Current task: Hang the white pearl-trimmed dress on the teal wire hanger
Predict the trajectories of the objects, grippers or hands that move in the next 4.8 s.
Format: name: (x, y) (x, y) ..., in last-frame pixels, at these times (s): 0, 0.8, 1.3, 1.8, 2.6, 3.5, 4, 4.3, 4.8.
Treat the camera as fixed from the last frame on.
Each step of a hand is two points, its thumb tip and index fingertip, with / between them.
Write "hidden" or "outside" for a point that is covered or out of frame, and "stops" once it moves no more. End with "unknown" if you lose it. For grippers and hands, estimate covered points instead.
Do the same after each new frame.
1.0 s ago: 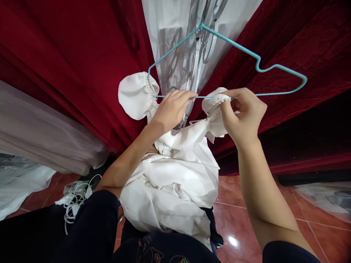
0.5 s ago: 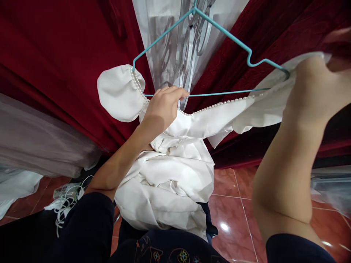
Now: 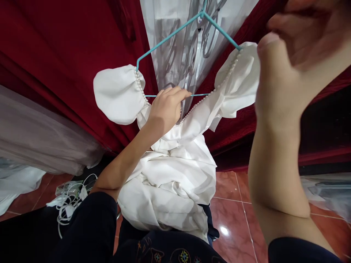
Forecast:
white pearl-trimmed dress: (174, 152) (174, 153) (178, 156) (178, 153) (172, 159) (175, 159) (174, 155) stops
left hand: (175, 100)/(191, 98) (107, 78)/(109, 77) (166, 96)/(174, 94) (161, 92)/(168, 92) (155, 111)/(160, 109) (164, 59)/(165, 47) (173, 97)/(191, 98) (174, 99)/(191, 100) (175, 97)/(191, 97)
right hand: (259, 51)/(257, 34) (198, 107)/(187, 96) (194, 103)/(186, 92) (292, 59)/(287, 43) (223, 97)/(213, 92) (222, 99)/(213, 97) (269, 104)/(285, 93) unknown

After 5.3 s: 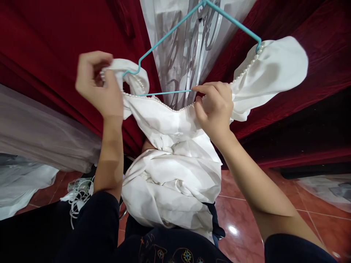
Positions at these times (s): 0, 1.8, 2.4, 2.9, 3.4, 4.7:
left hand: (105, 62)/(111, 62) (155, 96)/(167, 96) (161, 101)/(172, 98) (102, 77)/(108, 90) (143, 49)/(139, 54) (176, 97)/(193, 96)
right hand: (199, 100)/(191, 92) (282, 79)/(283, 73) (223, 93)/(214, 88) (226, 96)/(217, 90) (223, 95)/(213, 93) (288, 40)/outside

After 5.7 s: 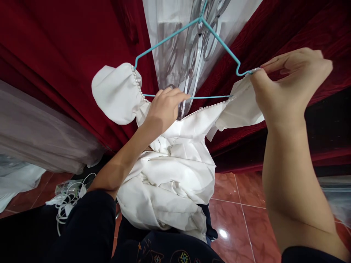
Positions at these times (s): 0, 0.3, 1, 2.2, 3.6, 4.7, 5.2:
teal wire hanger: (201, 19) (203, 20) (207, 21) (204, 19) (208, 18) (206, 19) (205, 17)
left hand: (172, 101)/(189, 100) (174, 101)/(191, 101) (138, 72)/(140, 66) (154, 97)/(164, 98) (101, 72)/(94, 79) (160, 82)/(148, 76) (169, 101)/(185, 100)

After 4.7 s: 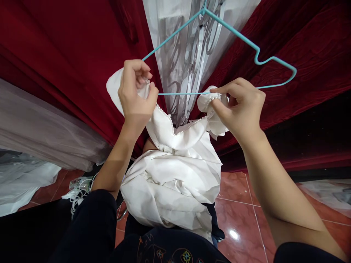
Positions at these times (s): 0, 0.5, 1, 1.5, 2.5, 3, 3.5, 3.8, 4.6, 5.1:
teal wire hanger: (204, 9) (203, 8) (205, 10) (207, 11) (204, 6) (199, 8) (200, 8) (197, 9) (205, 9) (206, 11)
left hand: (159, 81)/(146, 75) (170, 100)/(186, 98) (169, 102)/(185, 101) (164, 90)/(173, 84) (141, 118)/(141, 120) (160, 100)/(169, 104) (157, 102)/(169, 104) (155, 99)/(165, 101) (168, 107)/(176, 109) (123, 88)/(119, 97)
right hand: (214, 97)/(210, 94) (265, 91)/(289, 72) (274, 42)/(276, 2) (197, 109)/(193, 94) (190, 94)/(192, 98) (192, 97)/(186, 94) (287, 60)/(281, 46) (259, 112)/(256, 108) (216, 98)/(207, 93) (219, 96)/(213, 98)

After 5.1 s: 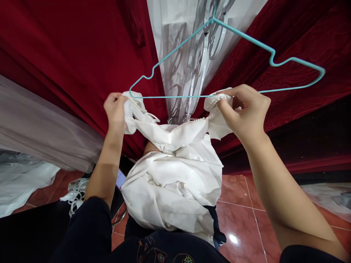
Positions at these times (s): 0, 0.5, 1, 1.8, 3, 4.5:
left hand: (127, 90)/(123, 98) (161, 53)/(151, 55) (181, 100)/(188, 100) (173, 102)/(184, 103) (152, 75)/(146, 68) (156, 102)/(167, 101)
right hand: (222, 100)/(217, 101) (222, 100)/(218, 103) (223, 103)/(217, 99) (283, 56)/(285, 38) (198, 99)/(197, 98) (292, 70)/(284, 58)

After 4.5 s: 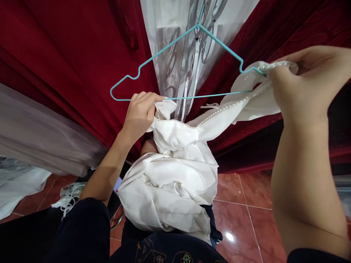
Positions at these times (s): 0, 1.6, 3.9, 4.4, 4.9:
left hand: (152, 104)/(162, 102) (149, 60)/(135, 53) (169, 105)/(182, 104) (180, 106)/(188, 106) (161, 103)/(158, 93)
right hand: (276, 74)/(268, 63) (221, 107)/(208, 101) unknown

